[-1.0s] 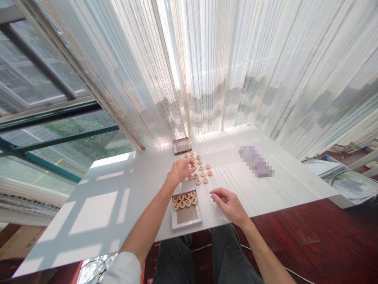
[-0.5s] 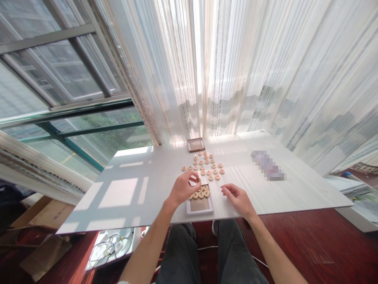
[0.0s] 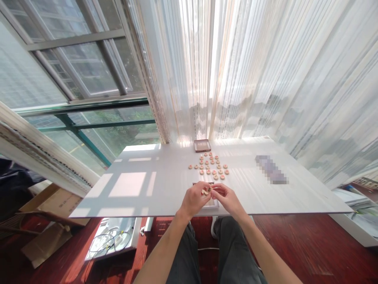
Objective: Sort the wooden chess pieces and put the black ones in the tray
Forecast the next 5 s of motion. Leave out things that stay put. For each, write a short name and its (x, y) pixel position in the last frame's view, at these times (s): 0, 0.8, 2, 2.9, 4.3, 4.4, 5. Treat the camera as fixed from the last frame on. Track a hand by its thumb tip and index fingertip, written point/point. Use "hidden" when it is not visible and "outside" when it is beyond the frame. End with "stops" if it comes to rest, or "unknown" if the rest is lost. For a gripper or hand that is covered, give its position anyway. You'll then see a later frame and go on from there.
round wooden chess piece with black character: (210, 188) (221, 187) stops
left hand: (210, 193)/(211, 188) (194, 191)/(195, 188) stops
right hand: (212, 191)/(210, 189) (221, 190)/(219, 183) (223, 187)/(220, 184) (222, 189)/(220, 186) (224, 187)/(221, 183) (224, 187)/(221, 183) (218, 190)/(218, 186)

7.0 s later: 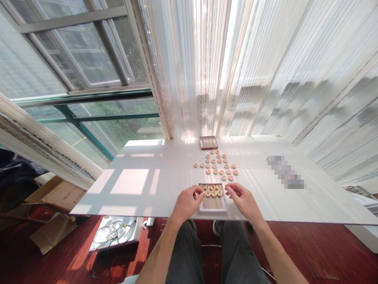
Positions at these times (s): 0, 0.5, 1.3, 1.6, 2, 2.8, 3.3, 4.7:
left hand: (203, 194)/(204, 194) (206, 198)/(207, 199) (205, 197)/(204, 198) (203, 194)/(203, 193) (205, 199)/(204, 193) (200, 187)/(201, 182) (202, 176)/(203, 173) (208, 166)/(210, 164)
right hand: (227, 187)/(225, 187) (226, 193)/(225, 192) (226, 194)/(224, 194) (226, 195)/(224, 194) (226, 194)/(224, 195) (227, 193)/(224, 195) (230, 187)/(227, 188) (234, 187)/(231, 188)

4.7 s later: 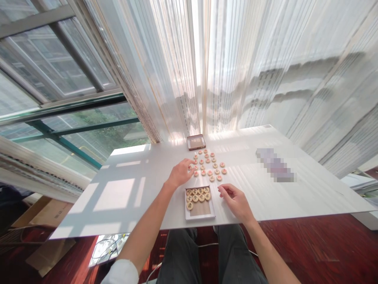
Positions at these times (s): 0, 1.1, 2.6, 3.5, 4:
left hand: (194, 169)/(196, 166) (204, 167)/(202, 165) (187, 191)/(186, 189) (189, 198)/(190, 196) (191, 200)/(192, 197)
right hand: (220, 189)/(219, 190) (222, 187)/(220, 189) (219, 189)/(218, 189) (218, 190)/(218, 190) (212, 192)/(211, 191)

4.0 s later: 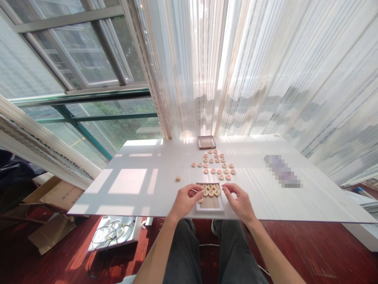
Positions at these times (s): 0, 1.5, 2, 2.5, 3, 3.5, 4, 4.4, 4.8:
round wooden chess piece with black character: hidden (204, 200) (200, 203) stops
left hand: (204, 191)/(204, 190) (197, 194)/(201, 192) (197, 194)/(200, 192) (197, 195)/(200, 192) (197, 195)/(200, 192) (196, 195)/(200, 192) (198, 196)/(201, 194) (200, 203)/(202, 198) (198, 202)/(201, 199)
right hand: (224, 187)/(222, 186) (204, 199)/(202, 199) (202, 203)/(200, 203) (203, 204)/(201, 207) (204, 202)/(202, 202) (200, 202)/(201, 203) (225, 186)/(224, 187) (229, 187)/(228, 189) (234, 186)/(234, 189)

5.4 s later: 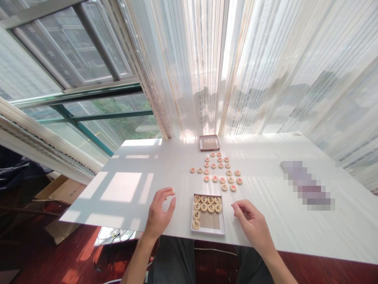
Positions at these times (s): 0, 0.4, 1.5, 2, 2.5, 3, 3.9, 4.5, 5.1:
round wooden chess piece with black character: (169, 192) (168, 192) (218, 197) (226, 195) stops
left hand: (177, 202)/(179, 199) (171, 193)/(174, 189) (207, 202)/(208, 196) (198, 204)/(200, 200) (198, 205)/(201, 201) (200, 212)/(203, 202) (199, 214)/(203, 202) stops
right hand: (235, 207)/(234, 211) (234, 205)/(234, 204) (222, 203)/(220, 196) (225, 200)/(226, 190) (225, 201)/(226, 192) (224, 201)/(225, 198) (225, 200)/(227, 190) (225, 202)/(226, 198) (226, 200)/(225, 194)

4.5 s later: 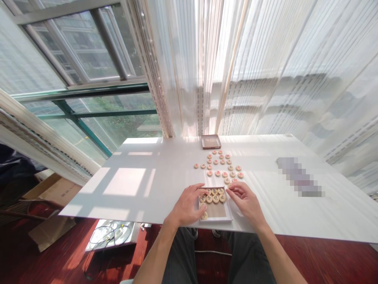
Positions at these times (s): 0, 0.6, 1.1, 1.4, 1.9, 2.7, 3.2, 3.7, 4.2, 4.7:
round wooden chess piece with black character: (230, 187) (229, 185) (223, 187) (220, 189) (219, 191) (209, 202) (212, 207) stops
left hand: (203, 207)/(209, 193) (204, 206)/(208, 191) (218, 195)/(218, 185) (221, 194)/(223, 189) (220, 196)/(222, 188) (209, 207)/(211, 201) (212, 209)/(214, 208) (215, 210)/(215, 208) (213, 208)/(215, 205) (199, 199)/(202, 194)
right hand: (228, 190)/(229, 188) (229, 189)/(228, 184) (226, 191)/(223, 185) (224, 192)/(221, 188) (224, 190)/(222, 191) (233, 192)/(231, 194) (233, 193)/(231, 194) stops

